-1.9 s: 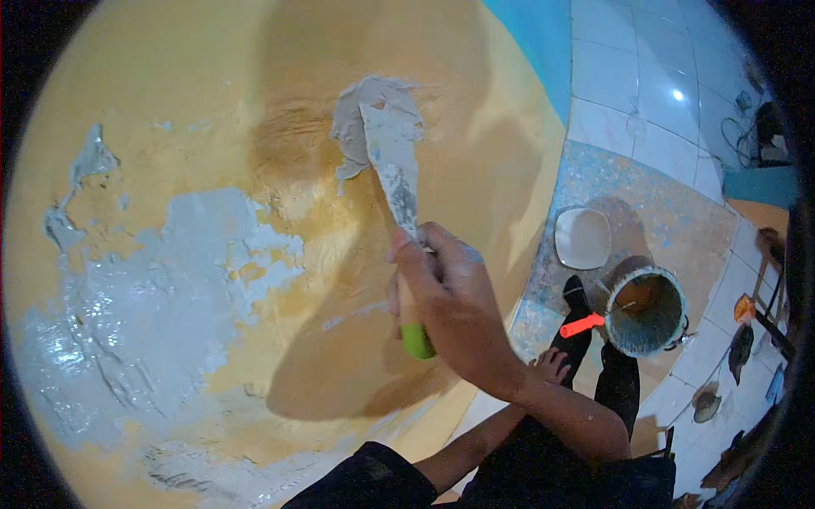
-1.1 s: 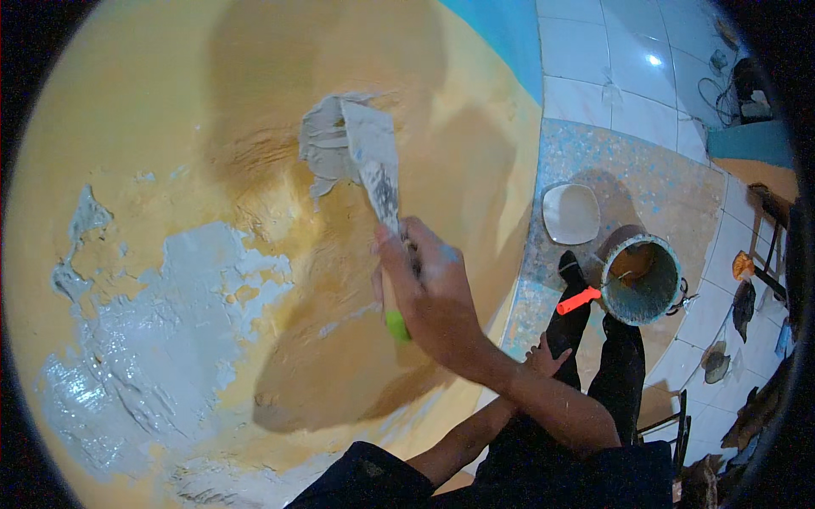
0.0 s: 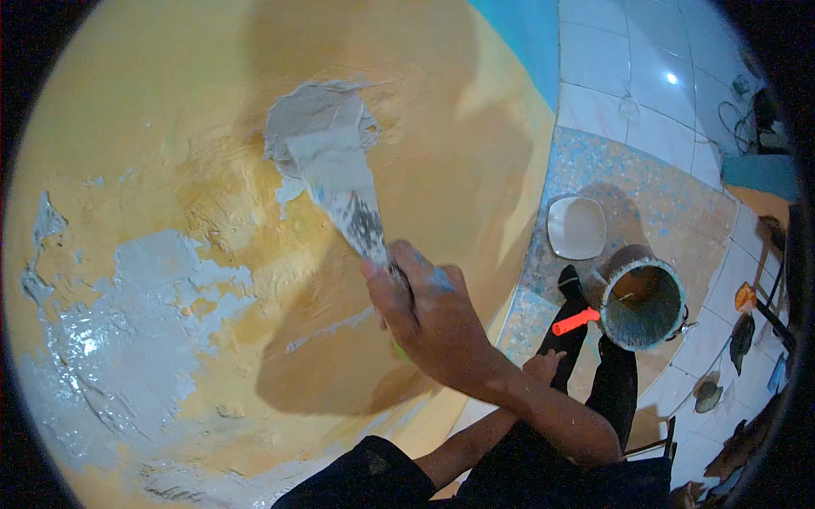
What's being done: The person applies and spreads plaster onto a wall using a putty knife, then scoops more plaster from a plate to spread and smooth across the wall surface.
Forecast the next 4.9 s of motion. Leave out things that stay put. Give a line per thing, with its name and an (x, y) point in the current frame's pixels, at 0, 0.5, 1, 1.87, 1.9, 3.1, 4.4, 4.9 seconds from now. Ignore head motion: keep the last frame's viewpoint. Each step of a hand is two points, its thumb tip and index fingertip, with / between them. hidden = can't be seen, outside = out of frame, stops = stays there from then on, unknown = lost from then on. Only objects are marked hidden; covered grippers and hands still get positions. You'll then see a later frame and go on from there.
putty knife with green-tipped wooden handle: (369, 239) (385, 256) (406, 228) (396, 195) (399, 201) (374, 264) (379, 274) (484, 196)
left hand: (563, 355)/(552, 356) (568, 349)/(558, 348) (563, 361)/(558, 349) (566, 374)/(565, 353) (566, 374)/(565, 352) (561, 365)/(558, 347) (563, 372)/(560, 354) (565, 355)/(556, 359)
right hand: (372, 265)/(388, 273) (386, 282)/(396, 284) (401, 251)/(411, 247) (401, 222)/(411, 210) (402, 226)/(412, 214) (374, 286)/(389, 279) (388, 290)/(396, 273) (487, 225)/(484, 225)

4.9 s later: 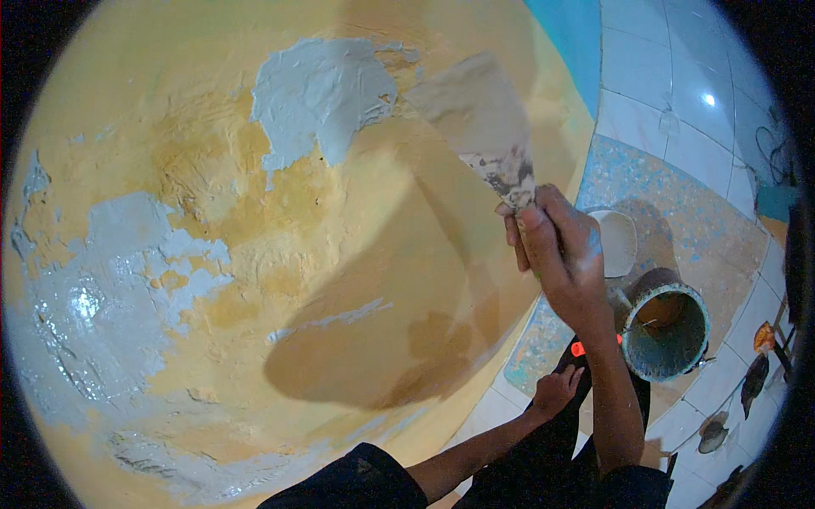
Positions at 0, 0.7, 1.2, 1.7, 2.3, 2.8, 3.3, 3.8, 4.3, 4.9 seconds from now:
putty knife with green-tipped wooden handle: (513, 185) (445, 195) (478, 189) (493, 177) (441, 259) (468, 215) (431, 130) (417, 150) (435, 160) (414, 178)
left hand: (580, 373)/(569, 375) (578, 379)/(571, 376) (579, 373)/(570, 374) (581, 375)/(570, 377) (582, 376)/(572, 379) (580, 377)/(570, 380) (573, 394)/(566, 391) (571, 398)/(566, 384) unknown
right hand: (514, 217)/(511, 217) (464, 202)/(459, 237) (493, 181)/(486, 219) (504, 180)/(501, 216) (440, 285)/(447, 243) (466, 241)/(474, 188) (433, 168)/(447, 106) (428, 210)/(445, 138) (451, 219)/(461, 142) (431, 240)/(436, 162)

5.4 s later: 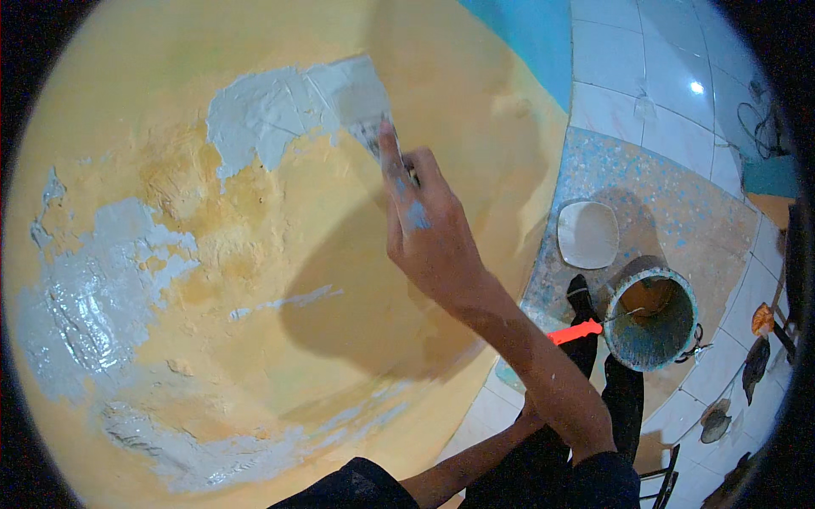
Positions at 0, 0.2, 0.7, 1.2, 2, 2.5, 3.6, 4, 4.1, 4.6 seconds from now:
putty knife with green-tipped wooden handle: (377, 140) (355, 134) (395, 205) (383, 153) (376, 126) (407, 139) (369, 182) (412, 134) (433, 130) (438, 107)
left hand: (561, 398)/(563, 378) (564, 399)/(564, 378) (566, 409)/(567, 386) (568, 386)/(560, 383) (566, 381)/(558, 384) (568, 389)/(560, 387) (566, 392)/(561, 388) (568, 388)/(559, 391) stops
right hand: (400, 200)/(390, 128) (381, 179)/(364, 114) (413, 252)/(405, 187) (405, 151)/(407, 190) (382, 129)/(405, 163) (408, 143)/(418, 197) (369, 166)/(370, 233) (414, 131)/(442, 164) (434, 125)/(454, 153) (436, 98)/(458, 107)

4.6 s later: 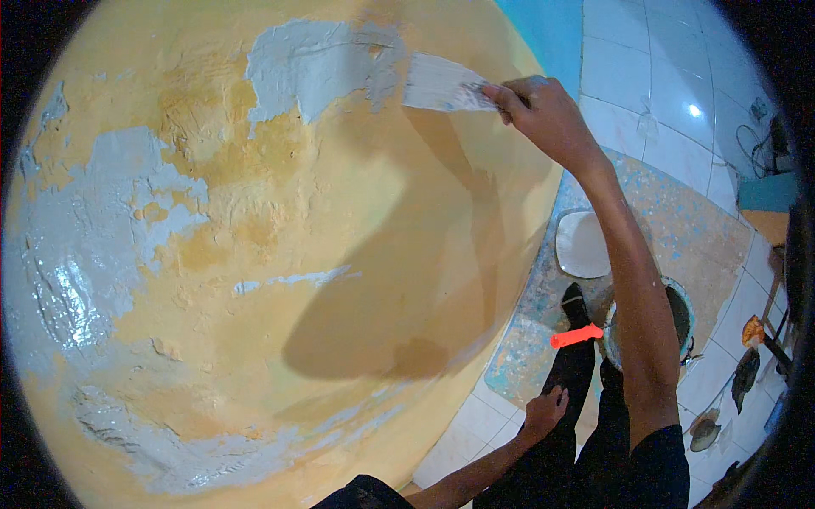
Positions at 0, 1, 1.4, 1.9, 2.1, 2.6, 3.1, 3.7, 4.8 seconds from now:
putty knife with green-tipped wooden handle: (474, 94) (338, 99) (336, 89) (445, 87) (422, 168) (403, 165) (387, 138) (565, 267) (382, 209)
left hand: (567, 391)/(558, 394) (565, 379)/(556, 380) (565, 374)/(556, 374) (563, 374)/(553, 377) (565, 381)/(558, 377) (562, 379)/(562, 364) (561, 381)/(558, 367) (558, 364)/(550, 369) (571, 370)/(564, 371)
right hand: (476, 84)/(491, 98) (362, 90)/(391, 131) (361, 75)/(391, 141) (459, 85)/(455, 148) (428, 145)/(429, 218) (410, 146)/(399, 218) (411, 127)/(404, 200) (563, 262)/(564, 283) (387, 227)/(388, 174)

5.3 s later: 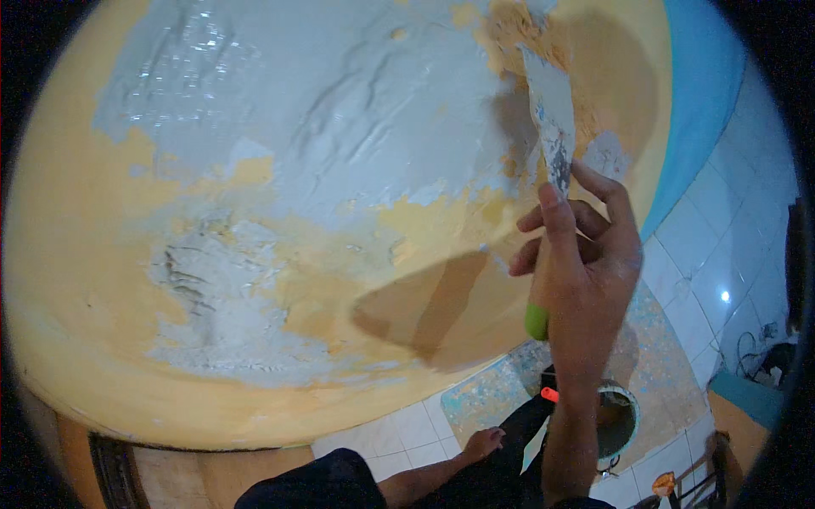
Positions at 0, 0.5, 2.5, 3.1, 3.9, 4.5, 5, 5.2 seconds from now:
putty knife with green-tipped wooden handle: (555, 185) (481, 227) (330, 357) (320, 338) (256, 234) (219, 209) (313, 229) (317, 143)
left hand: (502, 435)/(501, 434) (430, 475)/(433, 469) (437, 464)/(444, 461) (440, 465)/(447, 463) (440, 456)/(447, 454) (440, 454)/(448, 453) (363, 469)/(400, 468) unknown
right hand: (544, 193)/(559, 175) (447, 257)/(470, 241) (317, 348)/(350, 339) (313, 332)/(341, 320) (230, 237)/(283, 225) (194, 218)/(252, 204) (272, 221)/(341, 208) (276, 160)/(352, 153)

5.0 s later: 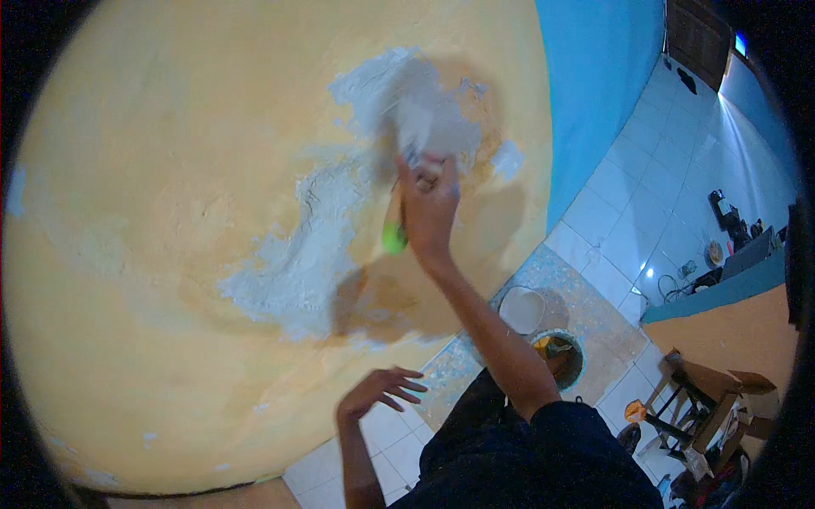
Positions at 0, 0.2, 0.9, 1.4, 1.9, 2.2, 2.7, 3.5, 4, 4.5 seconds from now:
putty knife with green-tipped wooden handle: (410, 165) (411, 136) (382, 189) (416, 155) (445, 276) (474, 279) (503, 215) (508, 186) (520, 194) (511, 197)
left hand: (398, 373)/(418, 381) (288, 445)/(412, 415) outside/(566, 504) outside/(535, 448) (392, 383)/(431, 388) (416, 409)/(418, 422) (427, 400)/(427, 407) (480, 379)/(468, 369) (478, 381)/(466, 372) (479, 384)/(467, 376)
right hand: (398, 159)/(418, 160) (398, 138)/(418, 142) (379, 184)/(399, 182) (406, 153)/(419, 158) (439, 271)/(447, 273) (473, 275)/(476, 279) (500, 221)/(510, 213) (507, 195)/(514, 184) (516, 202)/(525, 192) (506, 200)/(515, 194)

